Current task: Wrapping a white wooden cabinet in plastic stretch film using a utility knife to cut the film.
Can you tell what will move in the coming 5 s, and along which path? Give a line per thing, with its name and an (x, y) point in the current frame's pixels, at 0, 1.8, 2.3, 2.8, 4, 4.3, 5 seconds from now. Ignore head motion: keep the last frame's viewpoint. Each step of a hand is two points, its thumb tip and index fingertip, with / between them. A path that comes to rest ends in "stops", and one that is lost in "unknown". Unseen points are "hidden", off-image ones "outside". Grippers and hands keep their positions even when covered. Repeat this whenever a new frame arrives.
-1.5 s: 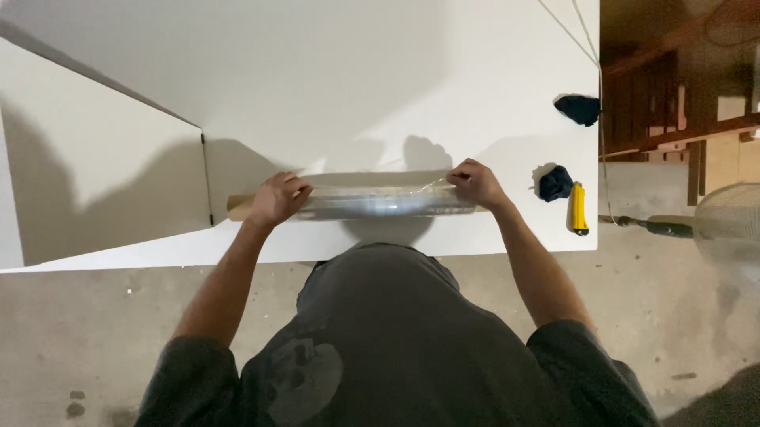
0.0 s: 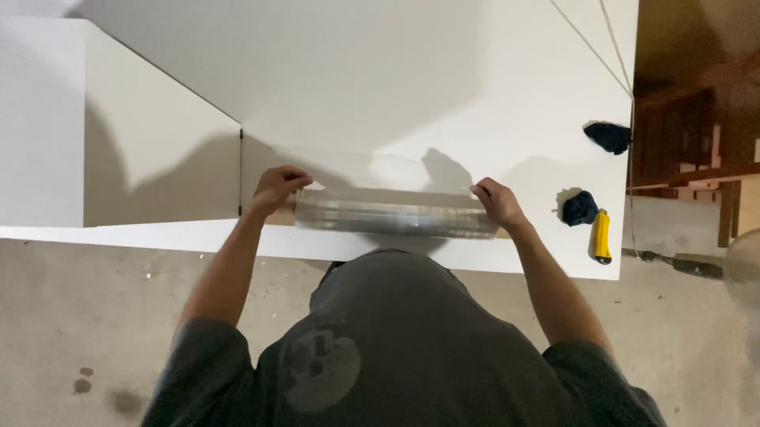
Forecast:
roll of clear stretch film: (392, 216) (402, 290) (400, 220) (399, 108) hidden hidden hidden
left hand: (312, 181)/(306, 176) outside unknown

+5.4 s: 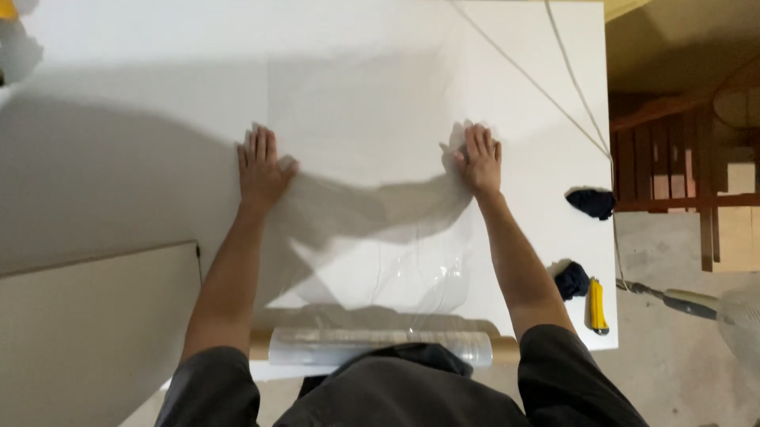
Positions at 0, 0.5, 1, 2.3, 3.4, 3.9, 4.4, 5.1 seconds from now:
roll of clear stretch film: (382, 346) (368, 349) (365, 354) (363, 331) (367, 335) (363, 345) (363, 355) (358, 376)
yellow utility knife: (597, 306) (597, 306) (597, 306) (597, 306) (597, 306) (581, 293) (406, 384) (377, 373)
left hand: (301, 163)/(271, 131) (342, 355)/(344, 326) (331, 360)/(339, 338) (332, 345)/(334, 324) (335, 351)/(338, 321) (329, 347)/(330, 317) (330, 339)/(333, 304) (328, 345)/(332, 306)
right hand: (455, 154)/(466, 130) (396, 168)/(403, 140) (376, 158)/(392, 126) (374, 67)/(401, 35) (380, 236)/(387, 201) (571, 300)/(588, 303) (424, 369)/(421, 360) (381, 347)/(383, 347)

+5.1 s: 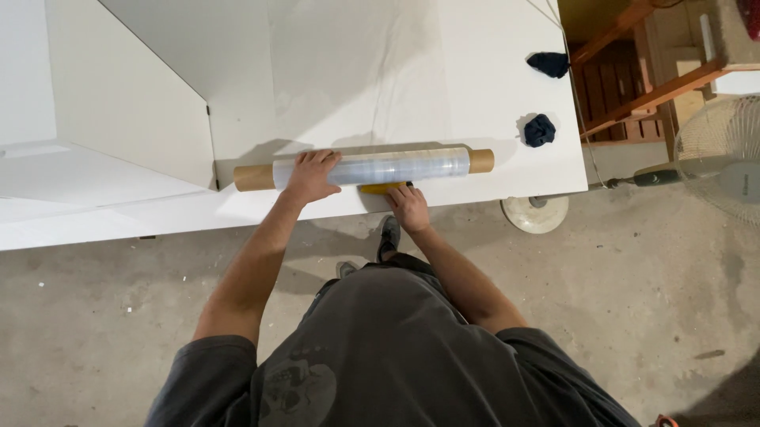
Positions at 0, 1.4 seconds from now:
roll of clear stretch film: (368, 168) (332, 174)
yellow utility knife: (385, 187) (338, 195)
left hand: (339, 192)/(341, 155) (120, 311)/(134, 313)
right hand: (387, 194)/(389, 193) (197, 172)/(187, 155)

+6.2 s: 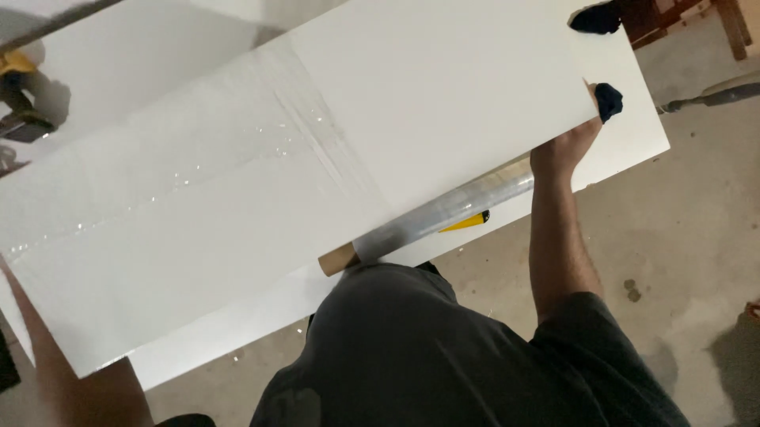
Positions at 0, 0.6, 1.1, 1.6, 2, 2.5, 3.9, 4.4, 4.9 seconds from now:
white wooden cabinet: (291, 166) (277, 205) (350, 165) stops
right hand: (554, 92)/(560, 104) (555, 219)/(559, 202) (580, 117)/(575, 111) outside outside outside outside outside outside

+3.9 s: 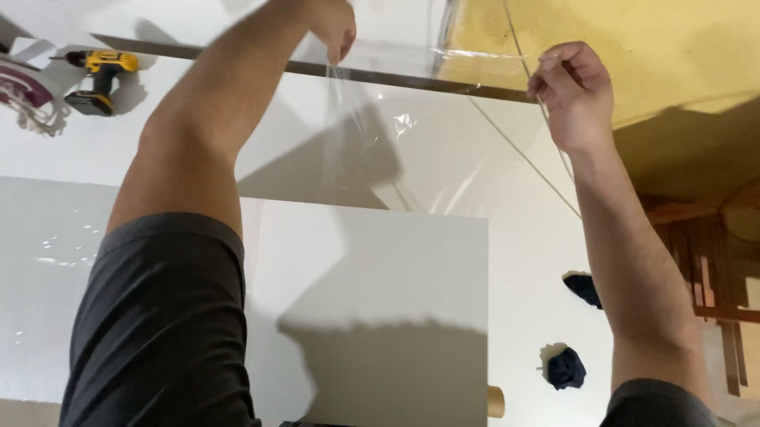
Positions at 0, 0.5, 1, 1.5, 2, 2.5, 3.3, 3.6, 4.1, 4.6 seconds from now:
right hand: (547, 62)/(548, 63) (582, 50)/(584, 53) (600, 76)/(602, 76) (633, 220)/(637, 224) (572, 292)/(572, 296) (509, 257)/(493, 263) (414, 257)/(441, 196) (411, 259)/(434, 195) (409, 257)/(437, 192) (402, 261)/(425, 201)

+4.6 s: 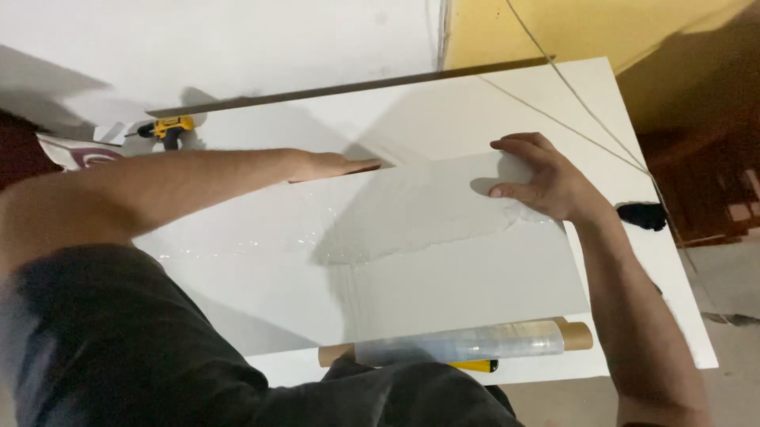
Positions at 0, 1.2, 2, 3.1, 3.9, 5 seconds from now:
roll of clear stretch film: (457, 346) (457, 346) (457, 346) (457, 346) (465, 346) (451, 362)
yellow utility knife: (474, 366) (474, 366) (478, 365) (637, 329) stops
left hand: (382, 164)/(364, 177) (582, 230)/(572, 194) (622, 242)/(608, 215) (569, 230)/(576, 201) (454, 344)/(458, 365) (456, 370)/(431, 368)
right hand: (490, 200)/(494, 148) (559, 206)/(562, 200) (489, 379)/(480, 365) (602, 270)/(613, 251) (567, 196)/(571, 191) (560, 192)/(559, 181)

